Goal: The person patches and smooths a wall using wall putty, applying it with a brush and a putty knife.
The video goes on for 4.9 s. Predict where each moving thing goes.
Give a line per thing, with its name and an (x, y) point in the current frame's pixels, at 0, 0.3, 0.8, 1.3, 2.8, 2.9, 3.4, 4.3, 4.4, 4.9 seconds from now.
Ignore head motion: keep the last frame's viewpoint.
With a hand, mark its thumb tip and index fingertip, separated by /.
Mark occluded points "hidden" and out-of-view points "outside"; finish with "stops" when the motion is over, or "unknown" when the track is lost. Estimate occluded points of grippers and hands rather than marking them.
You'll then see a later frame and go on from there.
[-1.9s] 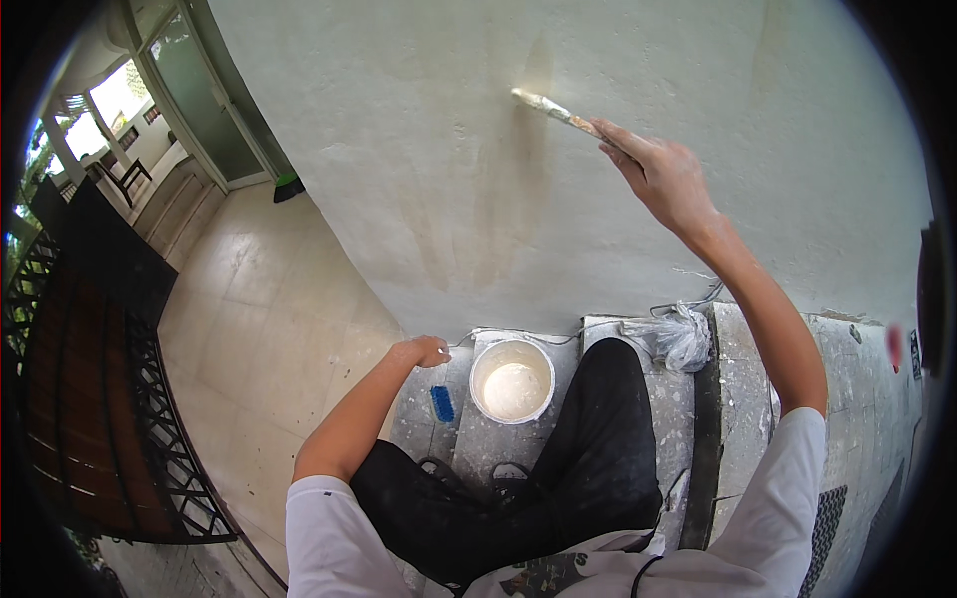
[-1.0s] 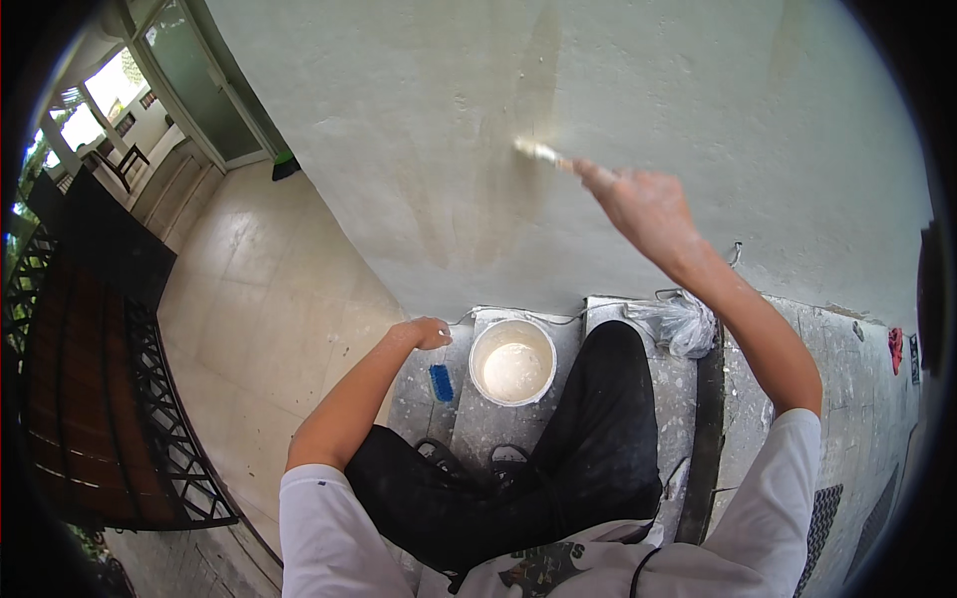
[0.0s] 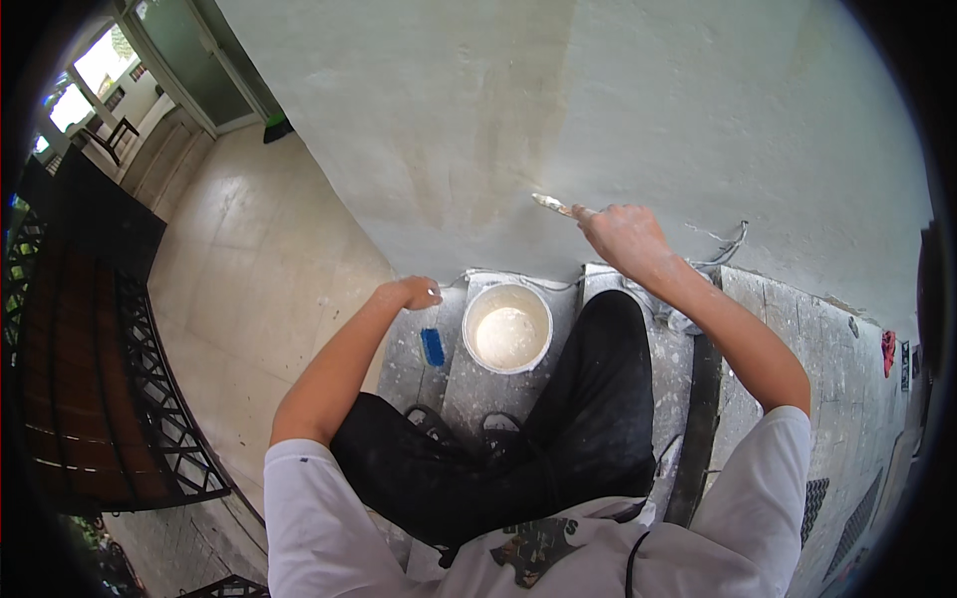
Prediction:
paintbrush with red-tipped handle: (570, 211) (555, 197) (549, 206) (552, 193) (503, 328) (510, 311) (567, 244) (592, 162) (592, 170) (640, 53)
right hand: (591, 227)/(587, 218) (572, 208)/(568, 201) (584, 236)/(567, 211) (573, 226)/(569, 209) (509, 333)/(515, 328) (524, 306)/(525, 313) (598, 248)/(577, 249) (611, 205)/(606, 167) (613, 207)/(606, 169) (676, 112)/(655, 72)

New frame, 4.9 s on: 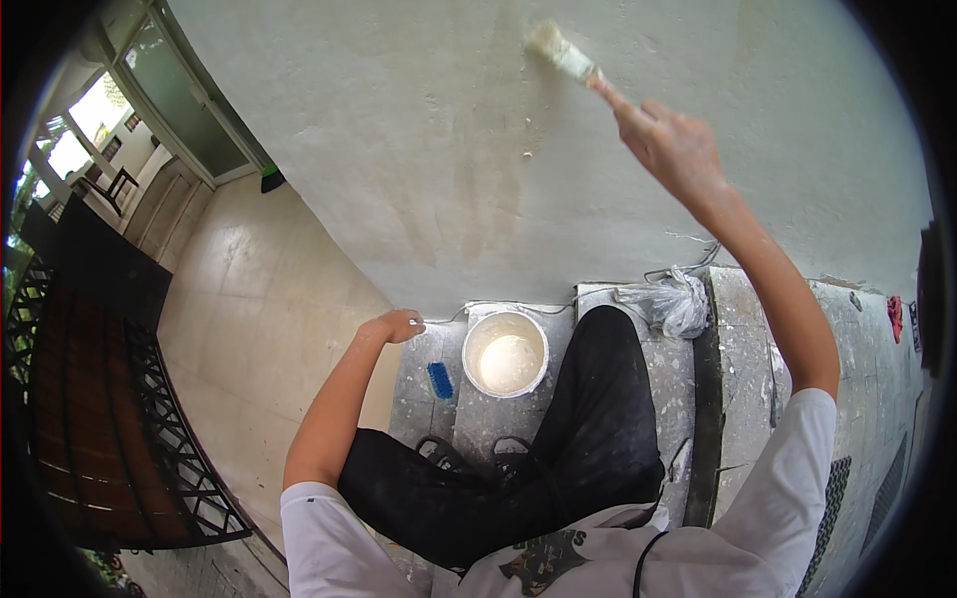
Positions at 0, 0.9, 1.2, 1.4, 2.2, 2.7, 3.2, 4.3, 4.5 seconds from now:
paintbrush with red-tipped handle: (589, 75) (574, 211) (572, 106) (566, 206) (599, 35) (583, 1) (575, 18) (530, 347) (523, 350)
left hand: (426, 329)/(420, 322) (423, 330)/(419, 325) (423, 328)/(419, 323) (426, 330)/(423, 325) (416, 331)/(411, 326) (422, 331)/(418, 326) (417, 329)/(413, 324) (398, 333)/(409, 314) (407, 336)/(411, 321)
right hand: (632, 125)/(605, 91) (609, 230)/(580, 208) (609, 159)/(587, 126) (605, 214)/(573, 196) (636, 94)/(610, 54) (634, 49)/(598, 21) (627, 47)/(593, 18) (527, 322)/(538, 315) (519, 320)/(531, 313)

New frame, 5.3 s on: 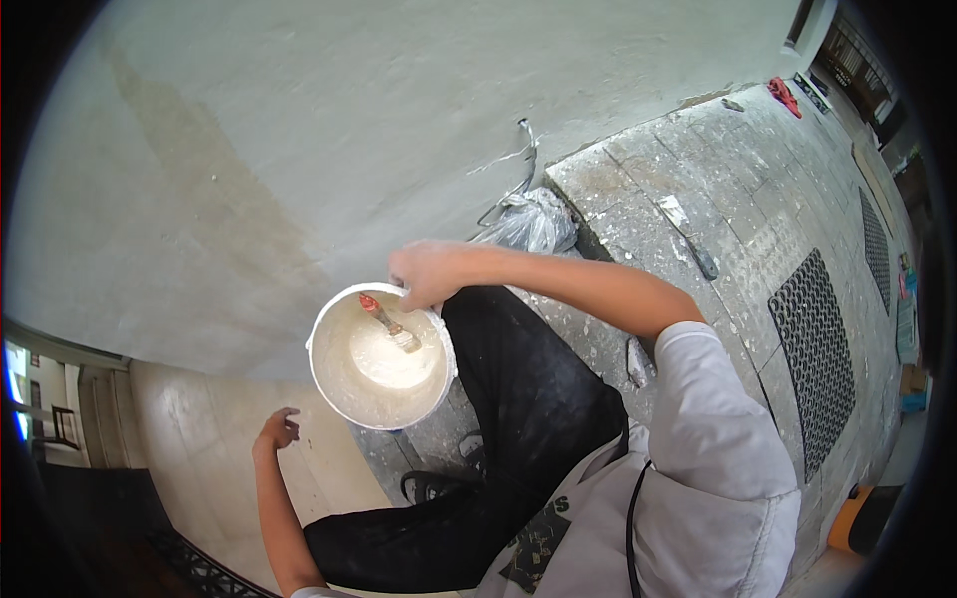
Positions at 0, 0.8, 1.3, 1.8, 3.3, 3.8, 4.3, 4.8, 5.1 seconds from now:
paintbrush with red-tipped handle: (390, 323) (681, 225) (784, 192) stops
white bucket of wall putty: (381, 356) (763, 186) (745, 190) stops
putty knife with dark handle: (689, 238) (689, 238) (690, 241) (606, 242) (342, 265) (238, 161) (290, 205) (245, 294) (306, 245)
left hand: (293, 431)/(295, 412) (351, 375)/(347, 366) (344, 388)/(339, 380) (342, 392)/(337, 383) (339, 391)/(334, 381) (332, 400)/(327, 391) stops
right hand: (411, 301)/(418, 297) (788, 190)/(785, 193) (704, 267)/(712, 251) (612, 261)/(614, 250) (364, 294)/(357, 279) (245, 224)/(248, 202) (327, 223)/(331, 201) (274, 321)/(273, 301) (323, 272)/(325, 260)

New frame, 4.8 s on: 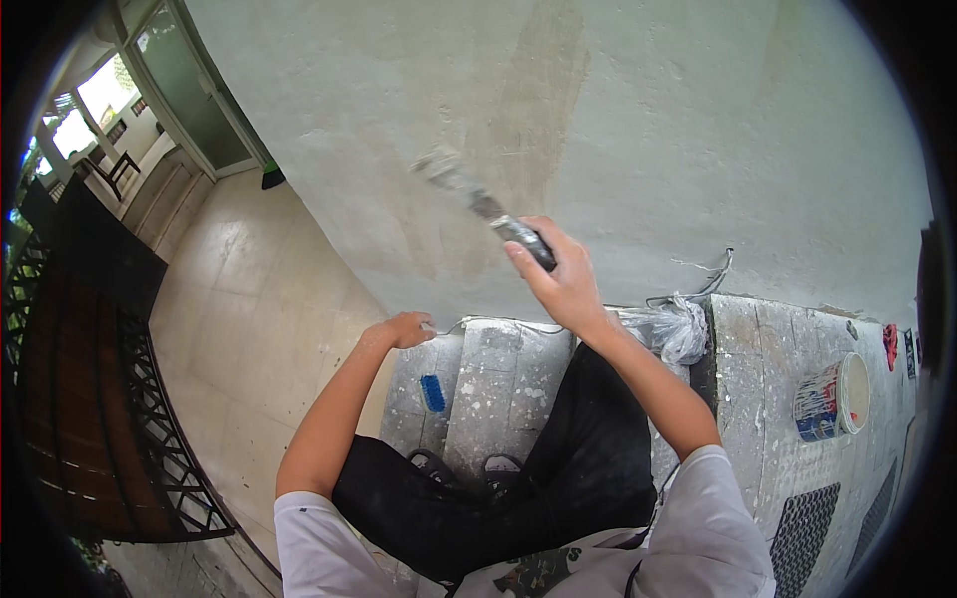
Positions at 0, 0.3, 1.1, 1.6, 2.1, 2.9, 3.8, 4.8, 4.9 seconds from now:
putty knife with dark handle: (490, 211) (546, 216) (541, 211) (547, 215) (551, 283) (533, 308) (524, 212) (577, 177) (579, 158)
left hand: (433, 338)/(432, 328) (433, 342)/(431, 333) (438, 343)/(434, 332) (447, 314)/(446, 303) (483, 242)/(469, 214) (487, 259)/(481, 245) (430, 331)/(424, 325) stops
right hand: (513, 252)/(514, 235) (550, 246)/(549, 238) (535, 239)/(538, 232) (541, 247)/(544, 238) (552, 317)/(551, 300) (541, 340)/(537, 326) (523, 260)/(535, 223) (621, 223)/(586, 191) (625, 207)/(588, 176)

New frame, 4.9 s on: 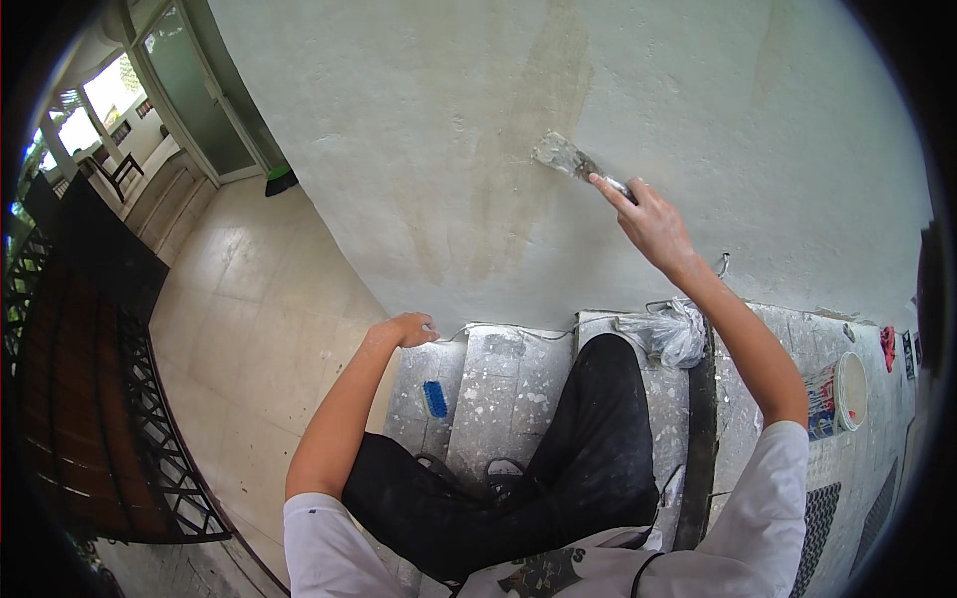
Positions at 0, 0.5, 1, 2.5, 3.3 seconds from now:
putty knife with dark handle: (585, 169) (571, 220) (573, 201) (580, 226) (562, 272)
right hand: (629, 214)/(595, 184) (617, 235)/(582, 214) (616, 236)/(579, 216) (616, 260)/(579, 240) (603, 281)/(571, 264)

